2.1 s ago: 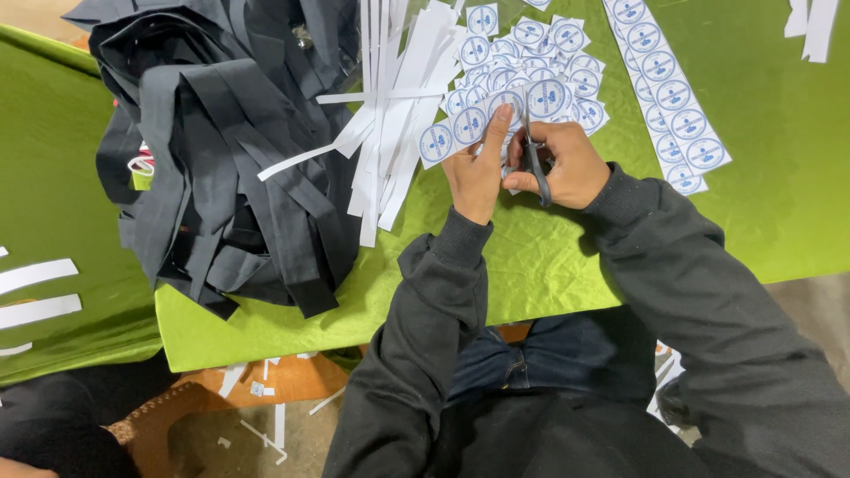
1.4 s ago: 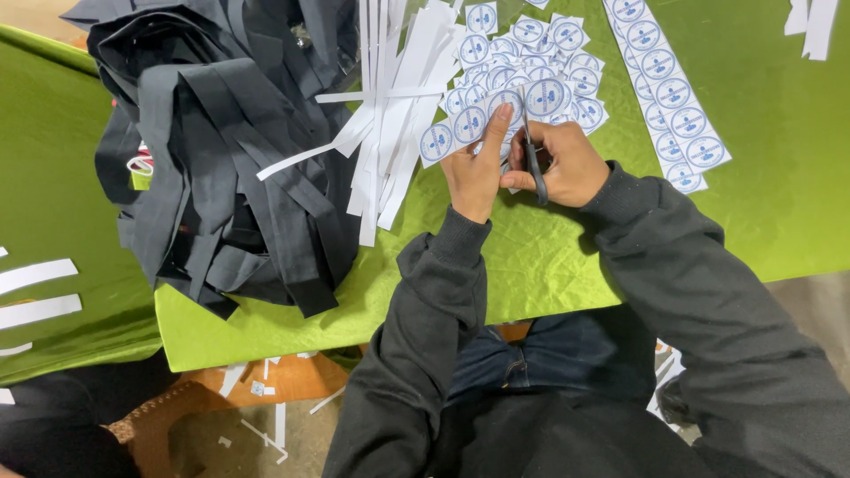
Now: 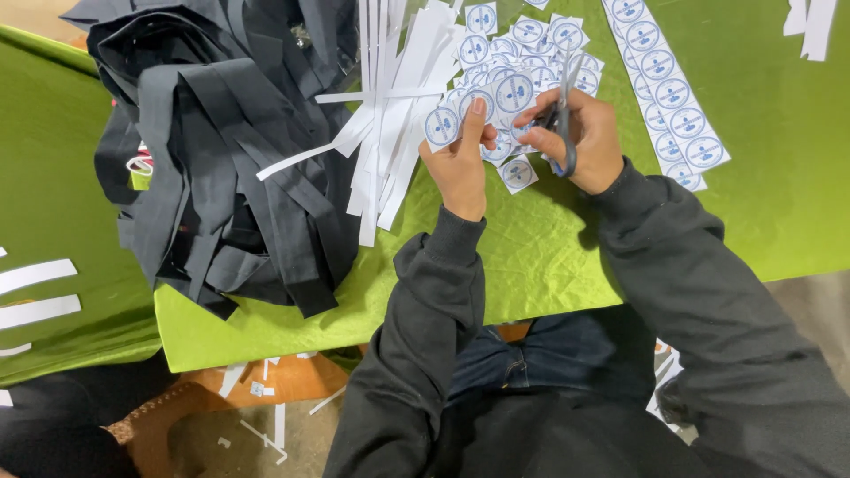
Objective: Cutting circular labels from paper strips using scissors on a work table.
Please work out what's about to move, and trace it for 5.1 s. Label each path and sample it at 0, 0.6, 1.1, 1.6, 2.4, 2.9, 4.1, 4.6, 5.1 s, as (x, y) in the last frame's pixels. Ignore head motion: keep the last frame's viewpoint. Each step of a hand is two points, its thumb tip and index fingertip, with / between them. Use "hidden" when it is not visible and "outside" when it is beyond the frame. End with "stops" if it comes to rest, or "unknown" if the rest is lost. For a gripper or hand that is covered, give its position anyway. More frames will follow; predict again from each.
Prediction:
black-handled scissors: (563, 117) (529, 151) (529, 152) (530, 150) (527, 147) (530, 145) (544, 138) (531, 147) (532, 145)
short paper strip of round blue labels: (477, 109) (490, 110) (498, 112) (502, 114) (500, 113) (504, 114) (502, 87) (523, 96) (525, 96)
left hand: (479, 102)/(489, 121) (493, 106)/(488, 107) (505, 110)/(502, 121) (508, 113)/(505, 130) (510, 106)/(507, 121) (509, 114)/(505, 130) (485, 104)/(499, 127) (502, 113)/(508, 138) (505, 116)/(510, 139)
right hand: (531, 136)/(531, 104) (498, 180)/(502, 143) (500, 178)/(504, 144) (500, 178)/(504, 145) (495, 184)/(510, 160) (497, 179)/(513, 158) (508, 161)/(511, 127) (500, 172)/(507, 143) (502, 172)/(508, 141)

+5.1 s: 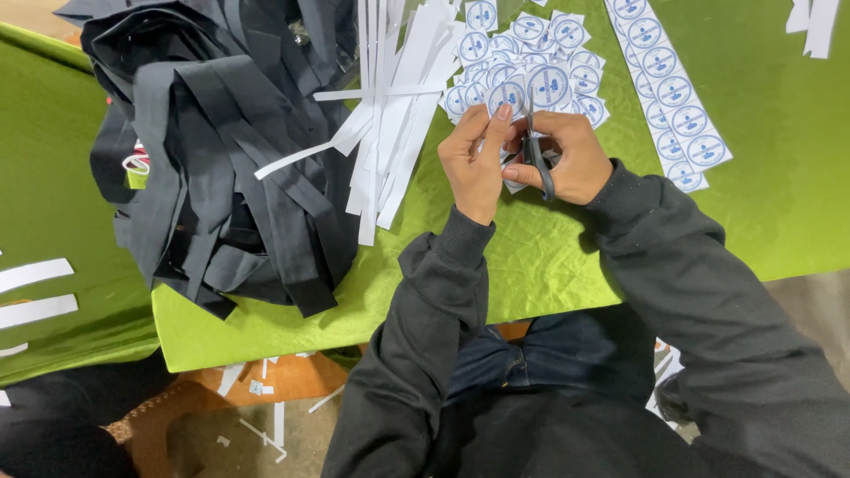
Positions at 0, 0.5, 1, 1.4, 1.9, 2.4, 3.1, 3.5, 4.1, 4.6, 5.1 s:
black-handled scissors: (533, 143) (533, 144) (531, 139) (534, 137) (602, 94) (695, 45) (695, 51) (553, 152) (631, 73) (601, 90) (527, 152)
short paper strip of round blue labels: (526, 94) (527, 95) (524, 94) (510, 101) (501, 102) (528, 113) (528, 113) hidden hidden hidden hidden
long paper strip of round blue labels: (660, 64) (660, 64) (660, 64) (660, 64) (660, 64) (662, 63) (681, 51) (535, 102) (469, 102) (447, 138) (420, 153)
left hand: (505, 114)/(511, 137) (506, 113)/(512, 137) (503, 113)/(507, 140) (507, 112)/(505, 145) (508, 108)/(504, 139) (488, 108)/(477, 155) (512, 112)/(502, 149) (530, 124)/(530, 99) (458, 107)/(487, 144) (511, 117)/(517, 97) (485, 106)/(470, 84)
right hand: (502, 171)/(509, 139) (501, 171)/(507, 141) (501, 173)/(516, 154) (503, 171)/(515, 149) (558, 88)/(579, 81) (652, 62)/(701, 49) (702, 38)/(690, 44) (542, 128)/(546, 120) (581, 80)/(605, 73) (551, 109)/(570, 93) (505, 189)/(493, 136)

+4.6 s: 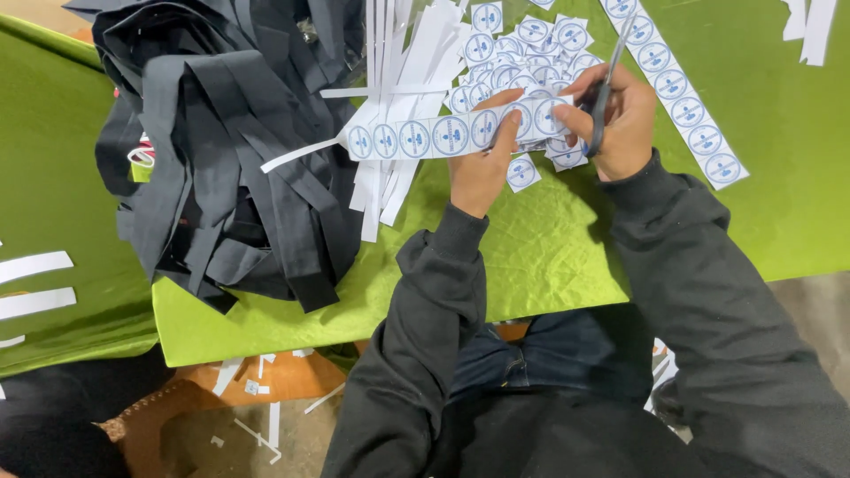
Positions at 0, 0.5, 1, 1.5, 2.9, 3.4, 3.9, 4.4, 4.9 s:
black-handled scissors: (604, 90) (530, 150) (533, 151) (534, 149) (531, 146) (538, 137) (593, 97) (534, 151) (534, 151)
long paper strip of round blue labels: (453, 134) (427, 148) (441, 146) (444, 147) (442, 146) (428, 152) (447, 130) (434, 140) (454, 138)
left hand: (516, 115)/(521, 96) (491, 103)/(476, 82) (519, 116)/(502, 91) (524, 116)/(502, 91) (513, 117)/(504, 91) (517, 119)/(506, 90) (517, 118)/(507, 98) (494, 107)/(491, 110) (519, 132)/(496, 121)
right hand: (555, 108)/(574, 93) (509, 185)/(497, 134) (508, 179)/(515, 145) (509, 177)/(518, 148) (510, 187)/(518, 161) (509, 175)/(527, 152) (552, 120)/(559, 102) (504, 180)/(506, 150) (505, 179)/(510, 148)

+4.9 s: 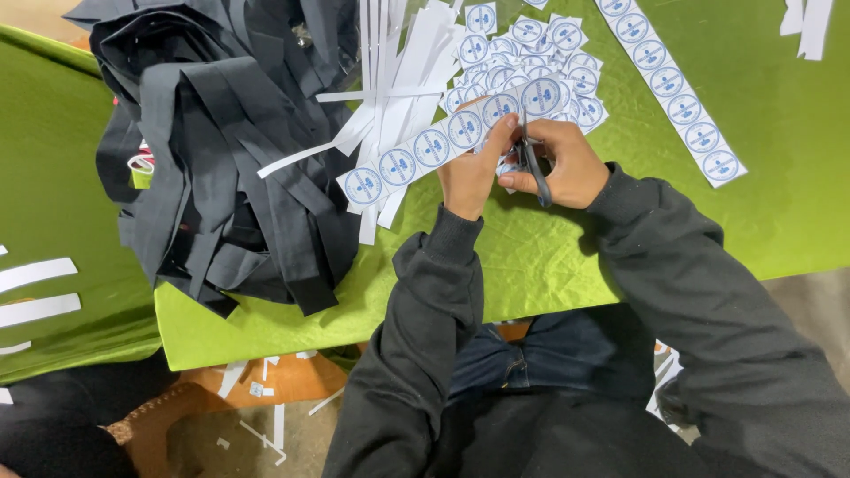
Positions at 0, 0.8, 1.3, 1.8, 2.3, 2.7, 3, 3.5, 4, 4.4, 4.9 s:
black-handled scissors: (529, 151) (532, 152) (527, 149) (528, 147) (576, 103) (551, 124) (527, 152) stops
long paper strip of round blue labels: (448, 139) (449, 138) (446, 139) (447, 138) (446, 143) (434, 120) (450, 117) (461, 124) stops
left hand: (514, 132)/(491, 121) (511, 142)/(487, 129) (507, 141)/(495, 133) (508, 140)/(497, 135) (524, 129)/(507, 110) (477, 104)/(488, 140) (496, 118)/(487, 119) (513, 113)/(489, 101) (515, 113)/(497, 103) (515, 111)/(499, 100) (514, 113)/(491, 97)
right hand: (500, 180)/(505, 148) (502, 181)/(506, 152) (495, 184)/(505, 157) (496, 184)/(509, 158) (535, 131)/(544, 109) (523, 148)/(520, 114) (498, 179)/(503, 139) (497, 178)/(503, 141) (495, 176)/(505, 142) (495, 177)/(503, 143) (496, 181)/(508, 154)

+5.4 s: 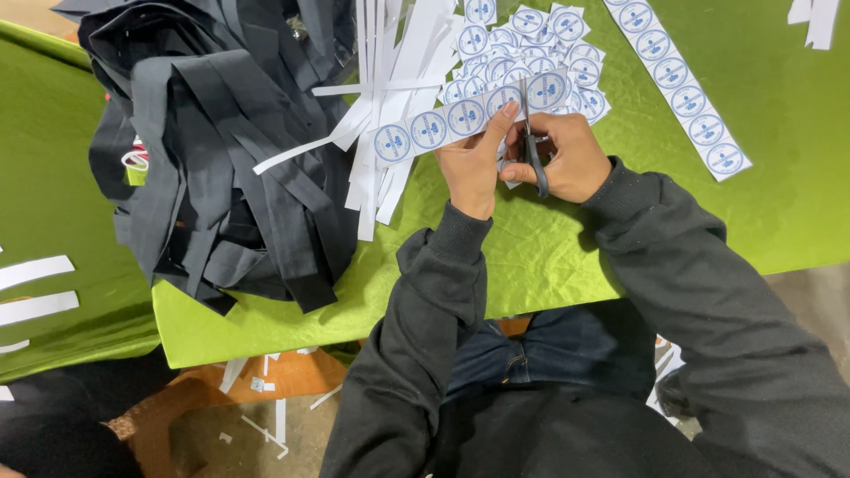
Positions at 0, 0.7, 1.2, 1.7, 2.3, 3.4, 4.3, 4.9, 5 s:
black-handled scissors: (530, 139) (586, 92) (529, 142) (530, 143) (532, 141) (536, 133) (535, 136) stops
long paper strip of round blue labels: (466, 117) (476, 117) (452, 109) (484, 110) (489, 109) (472, 118) (473, 96) (503, 101) (505, 101)
left hand: (514, 113)/(496, 99) (524, 116)/(517, 97) (486, 98)/(485, 99) (510, 102)/(508, 107) (519, 107)/(498, 91) (520, 112)/(494, 96) (469, 101)/(483, 113) (506, 101)/(506, 111) (507, 101)/(507, 112)
right hand: (497, 174)/(511, 146) (543, 113)/(554, 95) (498, 168)/(503, 134) (498, 169)/(507, 135) (501, 168)/(509, 139) (503, 163)/(522, 143) (499, 165)/(507, 131) (497, 172)/(507, 138) (497, 173)/(506, 138)

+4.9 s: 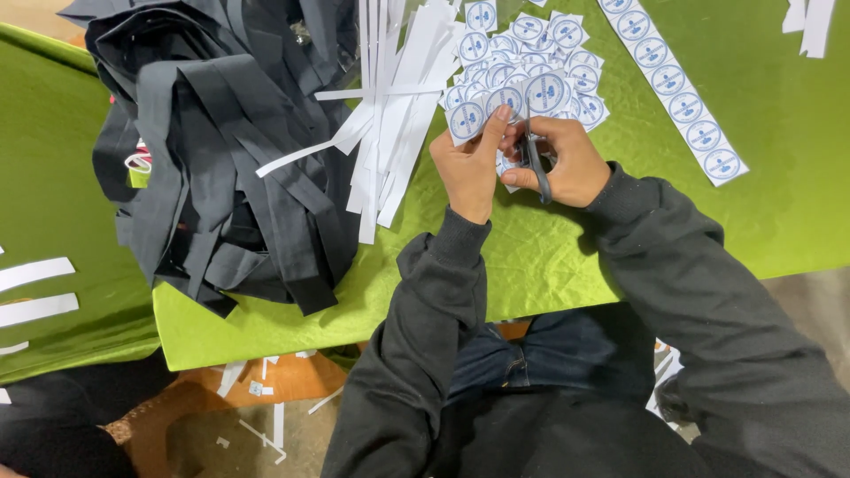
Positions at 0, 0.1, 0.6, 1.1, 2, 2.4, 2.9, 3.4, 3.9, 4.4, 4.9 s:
black-handled scissors: (531, 146) (533, 146) (532, 144) (530, 143) (555, 119) (581, 100) (536, 140) stops
long paper strip of round blue labels: (505, 106) (506, 106) (506, 106) (505, 106) (496, 116) (518, 86) (526, 86) (532, 92) stops
left hand: (508, 105)/(507, 116) (509, 106)/(508, 116) (512, 109)/(511, 121) (508, 108)/(510, 124) (517, 110)/(514, 120) (498, 109)/(489, 145) (503, 113)/(510, 123) (509, 119)/(512, 132) stops
right hand: (498, 176)/(507, 142) (498, 176)/(507, 143) (499, 175)/(508, 144) (496, 179)/(509, 149) (505, 148)/(521, 124) (538, 122)/(553, 95) (501, 165)/(508, 136) (504, 165)/(514, 136) stops

